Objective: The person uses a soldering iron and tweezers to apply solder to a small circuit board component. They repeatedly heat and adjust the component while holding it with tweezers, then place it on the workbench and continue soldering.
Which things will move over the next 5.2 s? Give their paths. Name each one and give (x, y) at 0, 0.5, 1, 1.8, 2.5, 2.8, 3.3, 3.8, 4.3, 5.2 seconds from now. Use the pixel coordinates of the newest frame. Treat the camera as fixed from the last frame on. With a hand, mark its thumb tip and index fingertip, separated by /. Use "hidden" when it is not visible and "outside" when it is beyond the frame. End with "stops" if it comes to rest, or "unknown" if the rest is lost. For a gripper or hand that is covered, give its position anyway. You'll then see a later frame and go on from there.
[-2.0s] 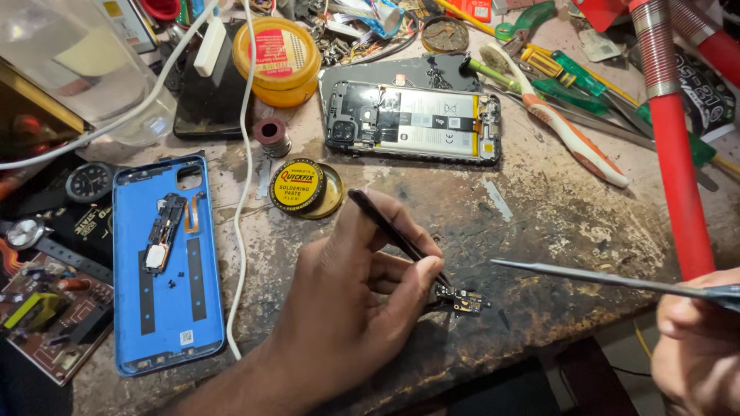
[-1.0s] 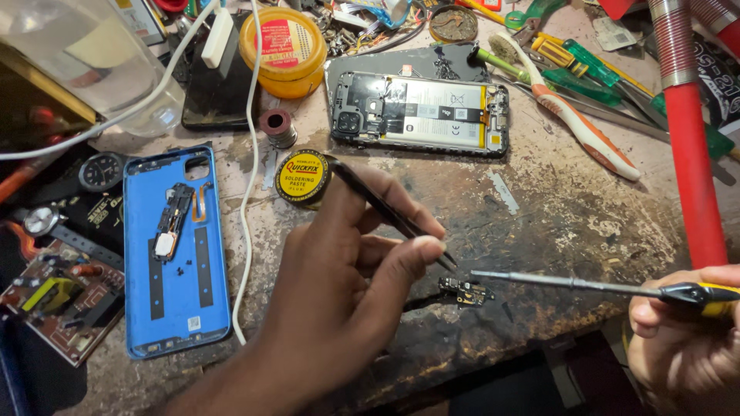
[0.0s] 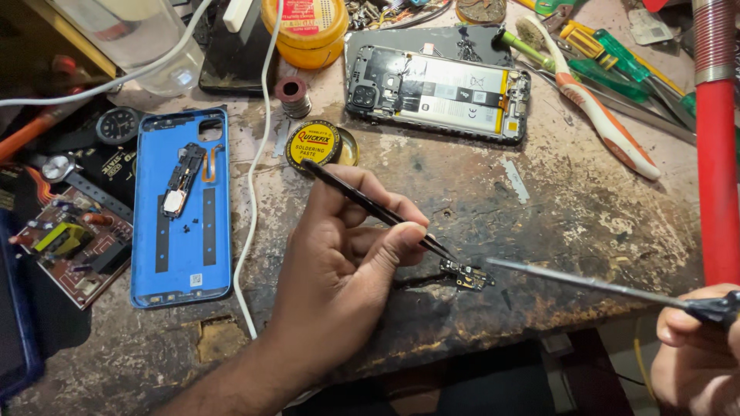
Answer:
black metal tweezers: (377, 210) (387, 213) (389, 214) (392, 217) stops
soldering iron with yellow and black handle: (639, 295) (630, 300) (627, 306) (623, 313) stops
left hand: (412, 231)/(387, 199) (418, 236)/(395, 203) (420, 238)/(397, 206) (423, 240)/(397, 210) (422, 244)/(397, 213) (424, 244)/(398, 213) (424, 241)/(398, 210) stops
right hand: (730, 313)/(688, 324) (727, 311)/(682, 324) (725, 314)/(679, 334) (718, 317)/(677, 343) (717, 322)/(671, 332) (717, 322)/(671, 335) (708, 323)/(669, 333) (704, 319)/(667, 328) (697, 319)/(663, 328) (688, 320)/(663, 330)

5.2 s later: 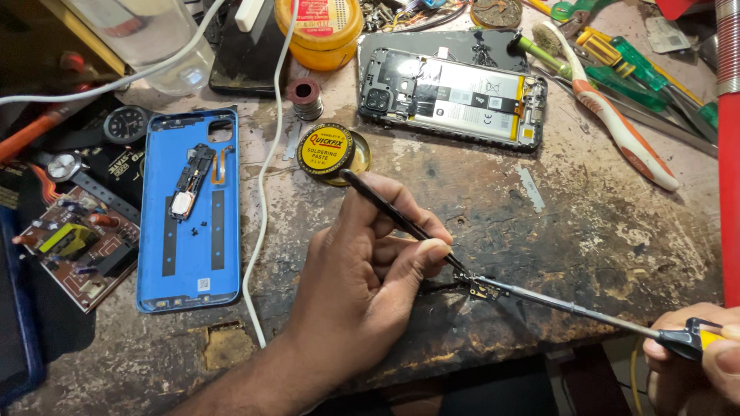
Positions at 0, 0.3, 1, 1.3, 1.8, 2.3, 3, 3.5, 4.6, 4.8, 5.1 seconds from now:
black metal tweezers: (405, 223) (406, 222) (405, 222) (406, 222) (407, 221) (407, 221) (406, 222) (262, 162) (281, 157) (282, 155) (270, 160)
soldering iron with yellow and black handle: (624, 324) (626, 323) (628, 320) (626, 323) (626, 323) (626, 319) (630, 312) (629, 293) (623, 292) stops
left hand: (435, 246)/(412, 212) (434, 246)/(412, 214) (435, 248)/(411, 214) (436, 249)/(412, 211) (435, 248)/(413, 213) (436, 247)/(411, 214) (433, 245)/(411, 215) (339, 177)/(293, 141) (321, 159)/(289, 145) (320, 158)/(288, 144) (312, 162)/(279, 148)
right hand: (692, 330)/(666, 339) (690, 330)/(666, 340) (688, 333)/(669, 342) (686, 336)/(665, 339) (679, 333)/(662, 336) (684, 327)/(662, 338) (716, 320)/(669, 330) (697, 309)/(653, 315) (674, 304)/(638, 311) stops

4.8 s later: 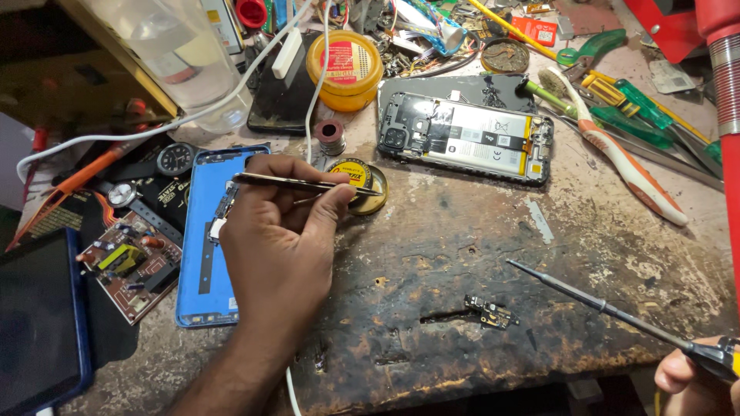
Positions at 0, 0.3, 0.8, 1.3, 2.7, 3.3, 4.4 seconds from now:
black metal tweezers: (308, 185) (296, 190) (303, 185) (391, 253) (427, 279) (417, 281) (416, 277)
soldering iron with yellow and black handle: (650, 329) (651, 330) (647, 330) (660, 336) (638, 358) stops
left hand: (341, 188)/(313, 175) (334, 192)/(305, 179) (339, 189)/(311, 174) (424, 271)/(406, 244) (457, 299)/(441, 275) (454, 300)/(434, 275) (450, 299)/(430, 278)
right hand: (706, 342)/(668, 350) (703, 342)/(666, 349) (703, 342)/(669, 352) (711, 354)/(676, 357) (710, 371)/(678, 371) (723, 372)/(689, 377) (739, 375)/(688, 376)

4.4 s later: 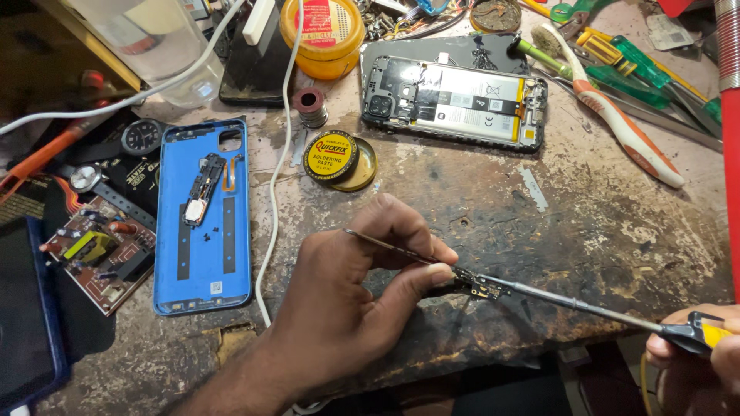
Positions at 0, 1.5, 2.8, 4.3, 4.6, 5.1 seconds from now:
right hand: (721, 333)/(671, 337) (713, 332)/(669, 340) (683, 337)/(664, 341) (709, 331)/(676, 335) (687, 327)/(670, 336) (680, 327)/(666, 334)

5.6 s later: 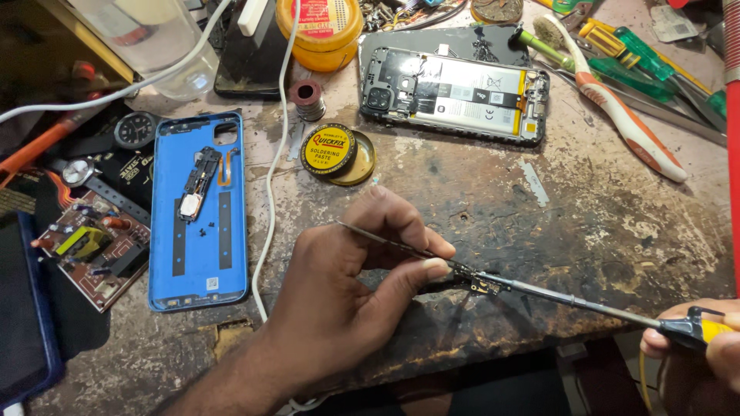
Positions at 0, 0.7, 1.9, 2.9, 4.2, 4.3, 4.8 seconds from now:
black metal tweezers: (405, 247) (405, 247) (404, 248) (218, 149) (277, 160) (275, 161) (281, 162)
left hand: (438, 267)/(417, 251) (436, 268)/(415, 250) (435, 269)/(414, 251) (309, 149)/(261, 119) (319, 164)/(286, 150) (316, 165)/(284, 152) (322, 165)/(290, 151)
right hand: (698, 327)/(665, 328) (678, 316)/(660, 321) (680, 322)/(659, 325) (686, 314)/(658, 318) (692, 316)/(660, 325) (694, 317)/(661, 325) (702, 317)/(665, 326)

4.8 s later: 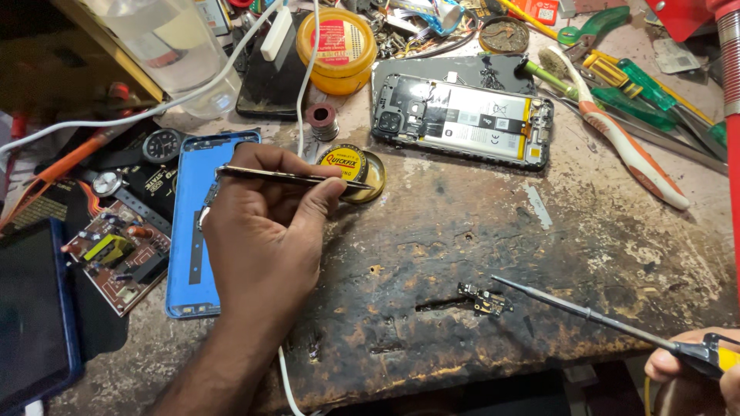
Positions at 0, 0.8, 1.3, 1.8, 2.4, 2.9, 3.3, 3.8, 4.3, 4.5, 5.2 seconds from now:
black metal tweezers: (295, 178) (299, 177) (345, 210) (409, 257) stops
left hand: (334, 181)/(303, 168) (335, 181)/(305, 167) (390, 227)/(362, 205) (434, 277)/(417, 256) (436, 281)/(416, 262) (431, 280)/(409, 256) stops
right hand: (717, 346)/(678, 354) (727, 363)/(673, 368) (710, 349)/(669, 353) (703, 347)/(662, 348) (698, 347)/(661, 348) (696, 347)/(662, 349) (694, 350)/(661, 352) (687, 354)/(663, 351) (685, 356)/(665, 351) (684, 358)/(664, 352) (669, 353)/(659, 355)

